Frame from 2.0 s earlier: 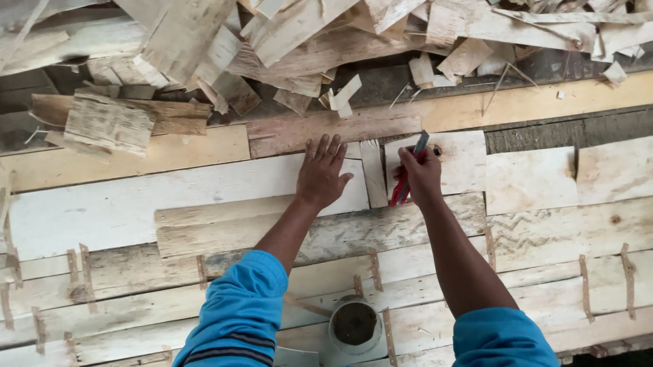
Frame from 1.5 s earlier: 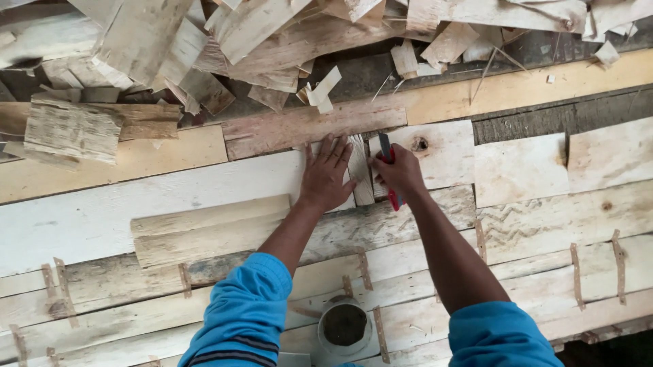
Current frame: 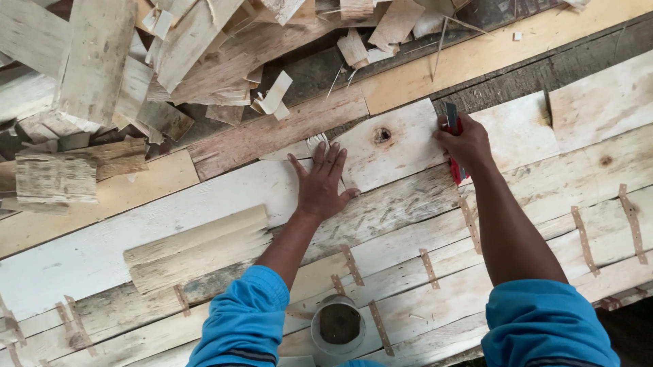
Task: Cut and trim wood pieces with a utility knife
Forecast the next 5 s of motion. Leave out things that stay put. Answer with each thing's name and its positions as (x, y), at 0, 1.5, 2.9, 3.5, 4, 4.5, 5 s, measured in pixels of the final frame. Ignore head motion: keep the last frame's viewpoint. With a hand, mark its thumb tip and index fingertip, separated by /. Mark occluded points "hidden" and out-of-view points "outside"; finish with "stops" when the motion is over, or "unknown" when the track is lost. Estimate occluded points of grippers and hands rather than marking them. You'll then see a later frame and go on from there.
red utility knife: (455, 145) (456, 144) (275, 232) (268, 248) (286, 349) outside outside
small grey veneer piece: (296, 362) (296, 362) (296, 362) (296, 362) (296, 362) (286, 363) (280, 341)
long beige veneer piece with jagged end: (198, 250) (198, 250) (209, 245) (199, 249) (181, 268) stops
left hand: (356, 192)/(345, 152) (357, 187)/(346, 152) (218, 253)/(199, 232) (218, 269)/(198, 245) (224, 293)/(219, 276) (234, 323)/(230, 310) (266, 338)/(271, 334)
right hand: (438, 134)/(441, 123) (440, 134)/(440, 125) (251, 228)/(270, 209) (245, 239)/(261, 222) (265, 354)/(274, 335) outside outside/(282, 361)

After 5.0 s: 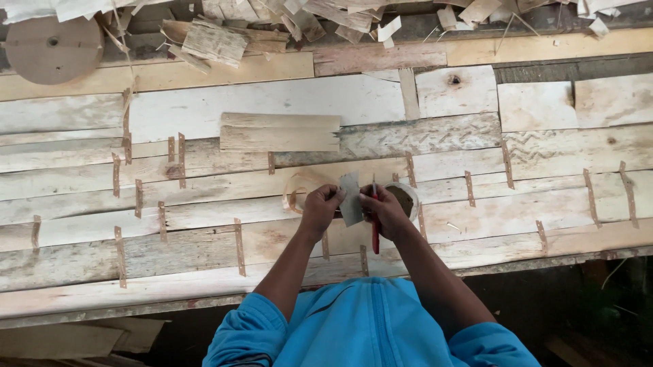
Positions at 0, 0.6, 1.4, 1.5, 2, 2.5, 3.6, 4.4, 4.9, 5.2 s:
red utility knife: (375, 218) (375, 223) (375, 225) (374, 226) (364, 228) (345, 240) (321, 279) (302, 282) hidden hidden
small grey veneer piece: (350, 199) (349, 202) (349, 207) (348, 207) (333, 203) (316, 228) (315, 284) (309, 288) stops
left hand: (341, 190)/(342, 194) (341, 192)/(343, 196) (347, 197)/(345, 193) (345, 197)/(343, 194) (326, 203)/(319, 194) (298, 222)/(299, 220) (300, 294)/(293, 294) (296, 291)/(296, 290) stops
right hand: (359, 198)/(362, 193) (358, 203)/(362, 197) (361, 202)/(366, 199) (361, 202)/(366, 198) (352, 209)/(353, 204) (329, 229)/(333, 222) (325, 284)/(329, 277) (309, 284)/(309, 279) stops

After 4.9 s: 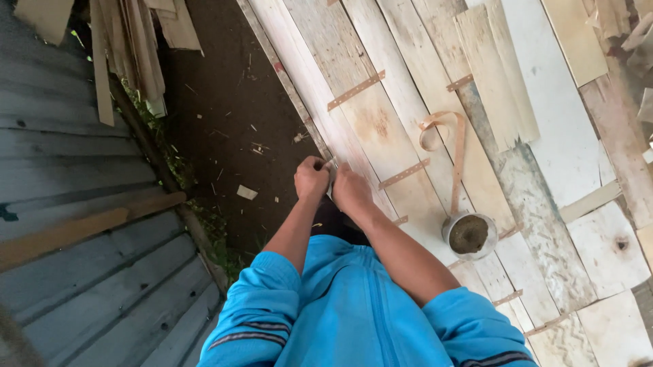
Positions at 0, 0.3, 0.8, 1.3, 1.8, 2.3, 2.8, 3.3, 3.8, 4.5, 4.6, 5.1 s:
red utility knife: hidden hidden hidden hidden (347, 181) (355, 197) (364, 215) (374, 233) (393, 193) (399, 202) (382, 203) (351, 192)
small grey veneer piece: (332, 177) (331, 174) (334, 180) (338, 185) (336, 184) (332, 182) (337, 185) (332, 189) (352, 182) (370, 179) (353, 187) (336, 190)
left hand: (330, 166)/(327, 165) (330, 165)/(326, 165) (328, 165)/(326, 166) (327, 164)/(325, 166) (331, 167)/(328, 167) (331, 166)/(327, 167) (331, 166)/(327, 167) (326, 169)/(326, 168) (348, 156)/(349, 159) (371, 155)/(357, 149) (350, 171)/(339, 168) (333, 184)/(327, 183)
right hand: (342, 177)/(342, 175) (342, 178)/(343, 175) (346, 197)/(349, 192) (349, 215)/(355, 212) (346, 191)/(353, 191) (337, 177)/(341, 175) (348, 195)/(350, 192) (356, 205)/(363, 212) (385, 172)/(386, 175) (382, 185)/(380, 184) (364, 189)/(365, 190) (349, 198)/(353, 200)

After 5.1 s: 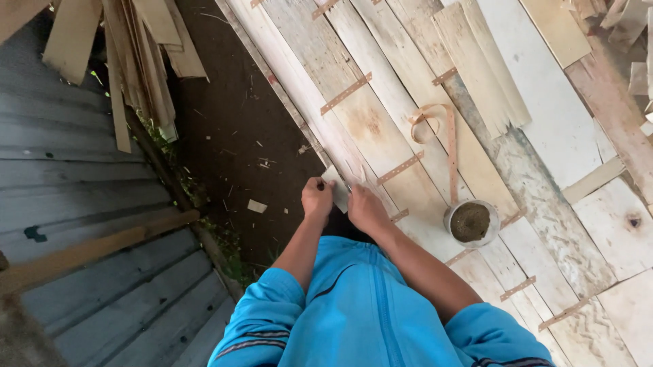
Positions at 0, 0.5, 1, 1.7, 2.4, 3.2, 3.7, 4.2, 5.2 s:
red utility knife: (350, 190) (355, 201) (360, 212) (364, 211) (369, 211) (430, 208) (477, 237) (552, 257) outside
small grey veneer piece: (336, 189) (337, 188) (339, 189) (337, 188) (332, 181) (425, 166) (480, 198) (554, 215) (640, 203)
left hand: (332, 183)/(326, 183) (334, 183)/(328, 184) (332, 183)/(326, 184) (335, 183)/(327, 184) (325, 175)/(321, 174) (423, 151)/(423, 150) (479, 174)/(480, 167) (548, 191)/(543, 187) (610, 178)/(618, 176)
right hand: (348, 195)/(353, 197) (354, 203)/(357, 204) (360, 219)/(365, 220) (354, 202)/(356, 202) (365, 220)/(371, 219) (432, 183)/(431, 181) (497, 220)/(491, 223) (563, 238)/(563, 237) outside

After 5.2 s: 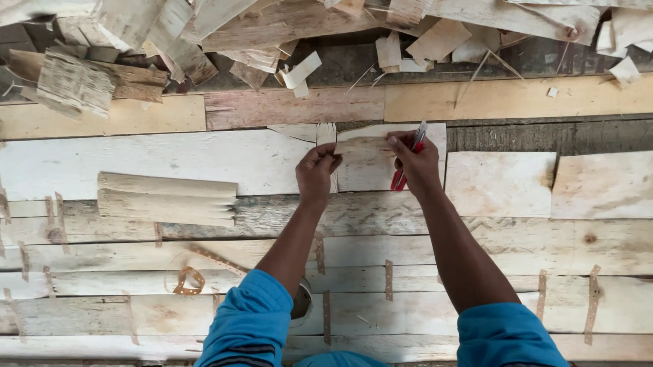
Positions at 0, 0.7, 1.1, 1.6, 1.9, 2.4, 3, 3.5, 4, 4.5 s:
red utility knife: (409, 158) (401, 98) (402, 95) (400, 95) (399, 95) (405, 107) (403, 107) (404, 106) (406, 109) (422, 116)
small grey veneer piece: (365, 153) (361, 116) stops
left hand: (331, 154)/(335, 146) (333, 130)/(335, 120) (333, 127)/(336, 121) (335, 129)/(332, 126) (335, 130)/(331, 124) (336, 129)/(332, 123) (349, 136)/(349, 128) (369, 147)/(358, 122) (370, 148)/(364, 122) (371, 150)/(368, 126)
right hand: (388, 142)/(391, 139) (387, 102)/(386, 96) (387, 107)/(390, 95) (388, 104)/(390, 96) (388, 106)/(389, 96) (384, 106)/(390, 96) (387, 104)/(388, 95) (382, 105)/(388, 95) (384, 101)/(392, 101) (398, 127)/(403, 125)

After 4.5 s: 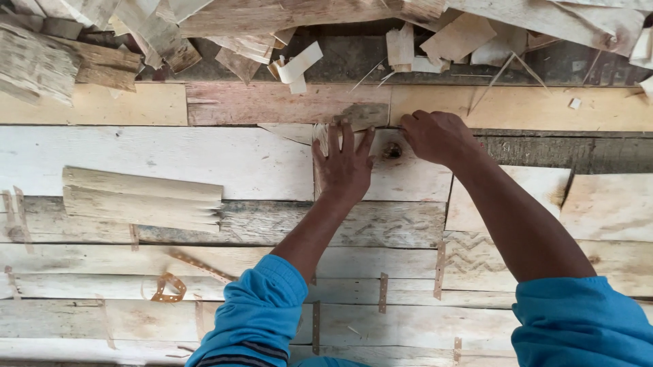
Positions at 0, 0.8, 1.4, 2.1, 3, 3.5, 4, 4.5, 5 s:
red utility knife: (431, 122) (456, 135) (446, 132) hidden (408, 121) (408, 117) (409, 113) (417, 126) (416, 127)
left hand: (372, 157)/(371, 129) (372, 157)/(372, 129) (372, 157)/(367, 127) (373, 156)/(368, 128) (353, 149)/(346, 123) (338, 135)/(343, 121) (336, 136)/(342, 121) (339, 132)/(342, 116) (346, 134)/(339, 109)
right hand: (403, 133)/(409, 130) (404, 129)/(408, 130) (405, 130)/(408, 133) (405, 129)/(416, 129) (397, 126)/(405, 119) (394, 126)/(402, 117) (393, 118)/(401, 112) stops

